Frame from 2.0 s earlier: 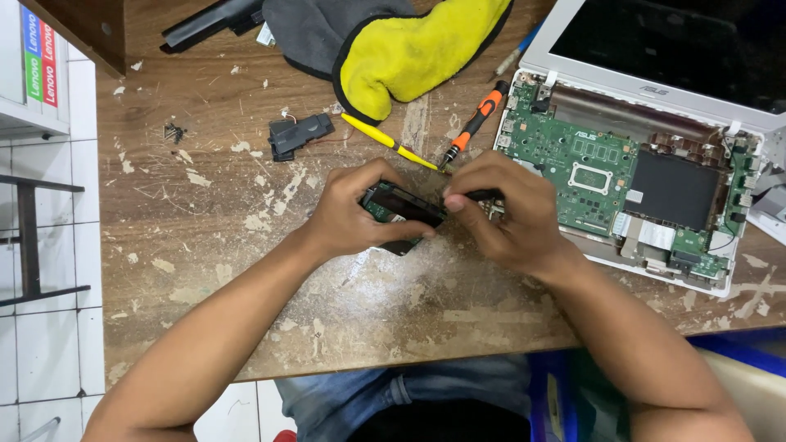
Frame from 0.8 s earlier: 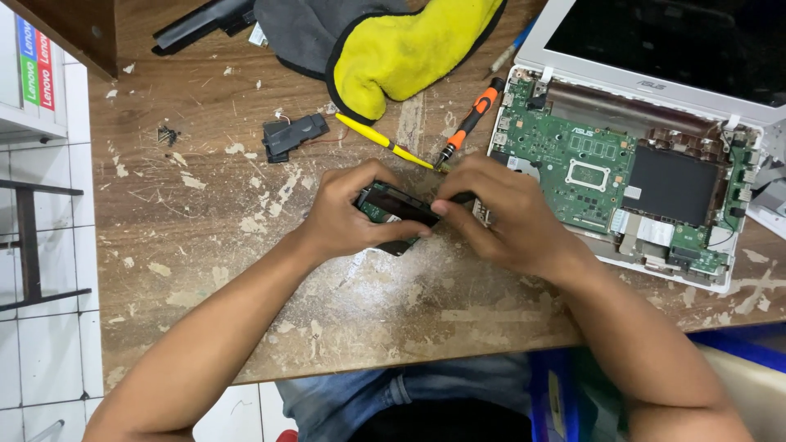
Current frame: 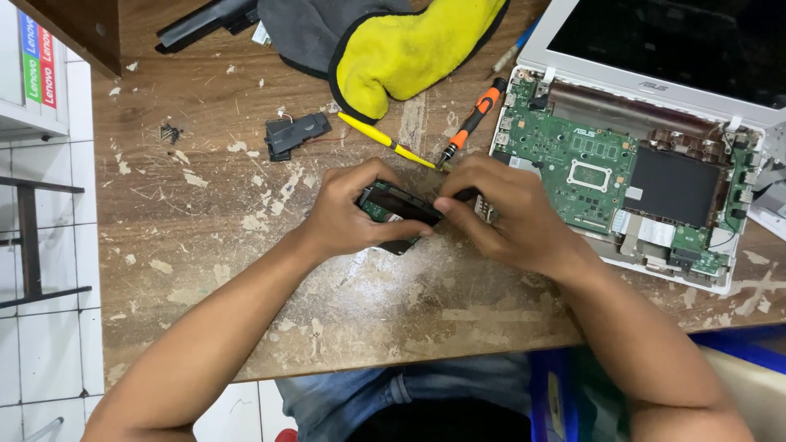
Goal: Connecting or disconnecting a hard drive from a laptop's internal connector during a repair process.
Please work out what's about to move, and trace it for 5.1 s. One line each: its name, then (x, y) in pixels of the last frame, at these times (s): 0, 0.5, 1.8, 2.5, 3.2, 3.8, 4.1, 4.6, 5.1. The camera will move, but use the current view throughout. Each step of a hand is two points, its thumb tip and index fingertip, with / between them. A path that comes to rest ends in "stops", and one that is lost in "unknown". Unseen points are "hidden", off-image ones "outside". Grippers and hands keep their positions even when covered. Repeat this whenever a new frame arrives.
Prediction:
laptop hard drive in metal bracket: (398, 211) (408, 212) (413, 219) (414, 217) (411, 221) (408, 218) (415, 239) stops
small black brush: (464, 195) (460, 193) (472, 243) (469, 233) (476, 242) (475, 231) (496, 205) (476, 203) (474, 201)
left hand: (433, 228)/(404, 195) (438, 267)/(404, 175) (435, 271)/(428, 160) (438, 272)/(431, 159) (441, 276)/(433, 155) (443, 261)/(431, 153) (444, 289)/(441, 174) (448, 287)/(433, 199) (446, 280)/(426, 201)
right hand: (439, 200)/(437, 202) (435, 197)/(429, 203) (431, 251)/(429, 253) (426, 236)/(422, 237) (436, 248)/(434, 251) (430, 235)/(434, 235) (460, 204)/(455, 202) (436, 205)/(433, 204) (437, 195)/(433, 192)

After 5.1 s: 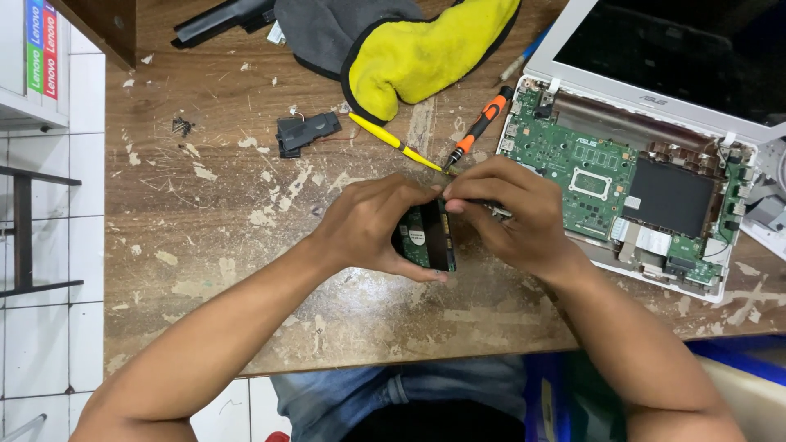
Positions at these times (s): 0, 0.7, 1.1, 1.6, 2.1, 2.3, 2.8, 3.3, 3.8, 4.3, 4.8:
laptop hard drive in metal bracket: (426, 237) (427, 227) (424, 221) (424, 211) (425, 211) (425, 208) (427, 206) (426, 206) (423, 203) (421, 196) (420, 194)
small black brush: (481, 203) (489, 198) (480, 198) (477, 193) (474, 195) (482, 190) stops
left hand: (450, 279)/(435, 201) (449, 262)/(435, 189) (448, 256)/(430, 185) (443, 248)/(422, 175) (441, 246)/(423, 174) (441, 245)/(424, 171) (440, 245)/(423, 172) (442, 246)/(424, 173) (442, 240)/(419, 169) (439, 233)/(413, 162) (439, 231)/(410, 161)
right hand: (445, 196)/(442, 192) (452, 192)/(450, 194) (446, 190)/(445, 192) (444, 189)/(445, 187) (442, 189)/(445, 188) (450, 183)/(448, 184) (446, 173)/(446, 173) stops

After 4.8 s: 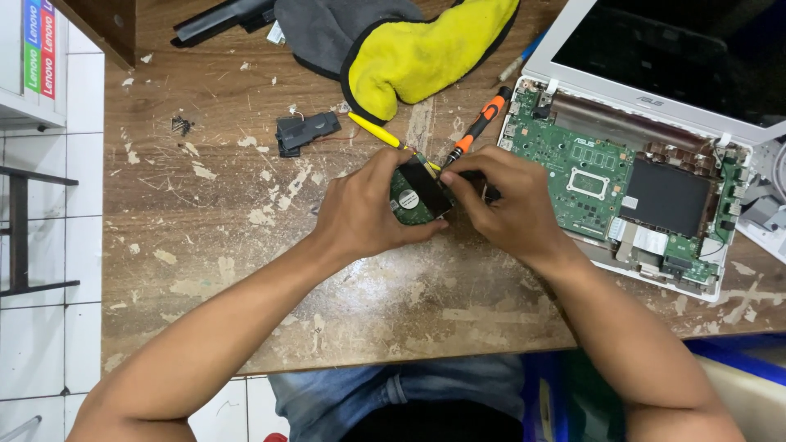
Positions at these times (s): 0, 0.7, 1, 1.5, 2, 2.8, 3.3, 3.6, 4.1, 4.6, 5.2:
laptop hard drive in metal bracket: (420, 193) (418, 191) (413, 189) (403, 185) (407, 194) (400, 185) (394, 179) (391, 176) (389, 176) (403, 190) (411, 202)
small black brush: (483, 184) (488, 180) (486, 184) (472, 190) (492, 189) (465, 219) (457, 230) (455, 247) (460, 222) (468, 219) (487, 204)
left hand: (439, 230)/(410, 160) (439, 228)/(409, 160) (439, 230)/(402, 151) (415, 167)/(413, 129) (426, 189)/(419, 152) (419, 179)/(404, 141) (411, 173)/(395, 139) (405, 164)/(391, 134) (403, 160)/(394, 132) (418, 185)/(412, 150) (427, 201)/(424, 165)
right hand: (447, 169)/(445, 173) (449, 166)/(452, 168) (448, 171)/(447, 172) (446, 184)/(439, 183) (467, 184)/(455, 171) (427, 211)/(420, 208) (421, 228)/(416, 227) (418, 247)/(417, 249) (424, 218)/(417, 217) (429, 211)/(424, 211) (451, 192)/(445, 189)

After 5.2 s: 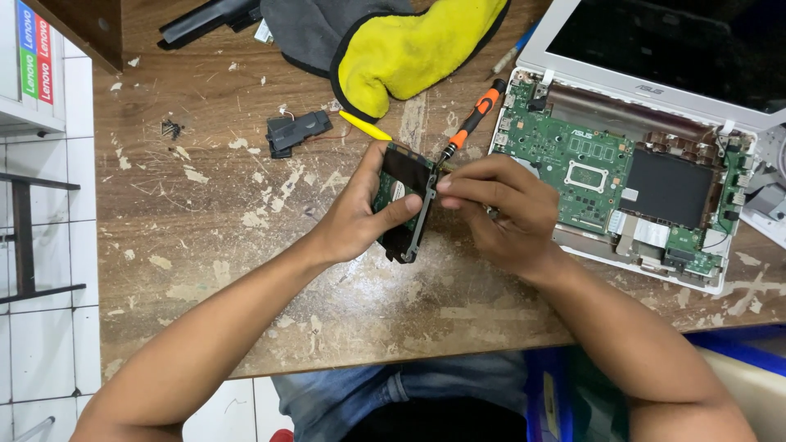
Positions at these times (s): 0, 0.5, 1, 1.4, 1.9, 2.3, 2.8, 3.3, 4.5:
laptop hard drive in metal bracket: (404, 201) (405, 199) (383, 180) (373, 172) (376, 175) (402, 196) (397, 192) (378, 176) (389, 186)
small black brush: (479, 203) (486, 185) (457, 216) (449, 220) (453, 222) (481, 199) (468, 208) (451, 245) (456, 226)
left hand: (419, 200)/(416, 164) (427, 201)/(411, 159) (409, 170)/(379, 139) (389, 156)/(357, 136) (394, 160)/(366, 136) (425, 194)/(400, 155) (417, 185)/(393, 152) (387, 158)/(367, 138) (408, 173)/(383, 148)
right hand: (442, 192)/(436, 188) (453, 177)/(446, 173) (417, 210)/(417, 208) (411, 220)/(411, 220) (416, 216)/(414, 215) (443, 180)/(440, 182) (429, 200)/(425, 198) (411, 243)/(410, 245) (417, 219)/(414, 220)

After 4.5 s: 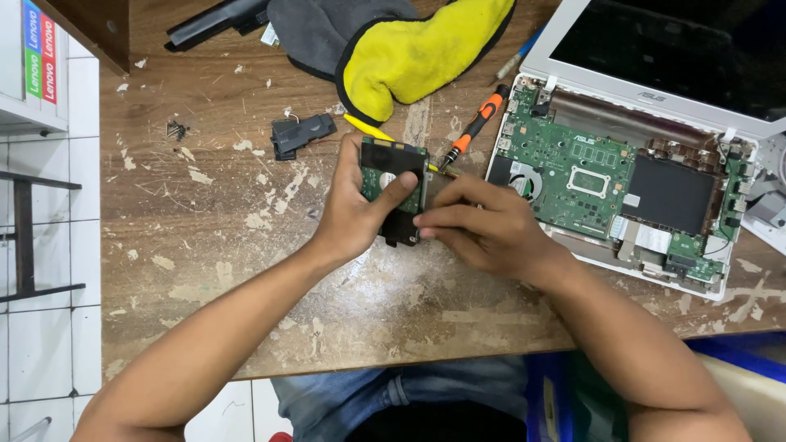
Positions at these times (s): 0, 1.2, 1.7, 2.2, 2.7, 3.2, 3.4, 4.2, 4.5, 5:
laptop hard drive in metal bracket: (393, 189) (392, 194) (378, 181) (396, 198) (401, 203) (381, 185) (384, 187) (400, 202) (386, 188) (395, 195)
small black brush: (459, 230) (464, 213) (443, 263) (466, 222) (480, 208) (450, 255) (455, 247) (477, 218) (445, 258) (471, 220)
left hand: (412, 176)/(387, 151) (414, 181)/(391, 155) (391, 155)/(379, 138) (417, 185)/(402, 151) (420, 191)/(404, 163) (391, 160)/(382, 144) (399, 166)/(386, 149) (419, 189)/(403, 160) (402, 167)/(386, 148) (418, 183)/(397, 157)
right hand: (421, 222)/(417, 224) (427, 211)/(420, 208) (405, 268)/(400, 272) (426, 216)/(419, 215) (442, 201)/(440, 196) (414, 256)/(410, 259) (421, 243)/(413, 244) (434, 210)/(427, 207) (409, 259)/(407, 263) (429, 211)/(423, 210)

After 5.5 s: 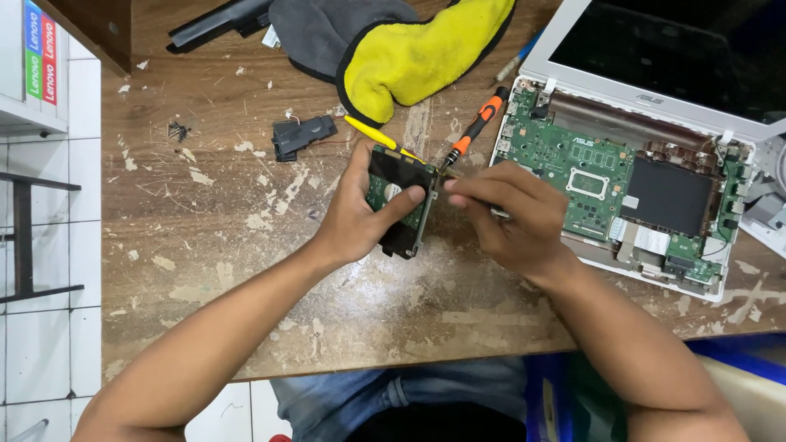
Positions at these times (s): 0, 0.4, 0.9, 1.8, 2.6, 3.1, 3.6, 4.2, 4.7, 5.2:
laptop hard drive in metal bracket: (400, 201) (383, 187) (394, 195) (378, 182) (405, 209) (380, 186) (399, 204) (380, 185) (410, 217) (388, 190)
small black brush: (486, 204) (452, 250) (466, 227) (438, 264) (496, 205) (445, 258) (480, 216) (447, 264) (497, 209) (444, 269)
left hand: (421, 192)/(402, 163) (401, 165)/(380, 149) (414, 180)/(392, 153) (393, 158)/(375, 143) (429, 203)/(413, 169) (395, 162)/(380, 149) (420, 193)/(402, 165) (394, 162)/(382, 147) (436, 217)/(422, 180) (406, 171)/(392, 150)
right hand: (451, 190)/(447, 188) (417, 247)/(413, 253) (423, 218)/(419, 216) (407, 260)/(404, 263) (462, 185)/(454, 184) (408, 257)/(405, 263) (441, 202)/(435, 200) (407, 263)/(406, 267) (463, 191)/(462, 193) (413, 268)/(407, 277)

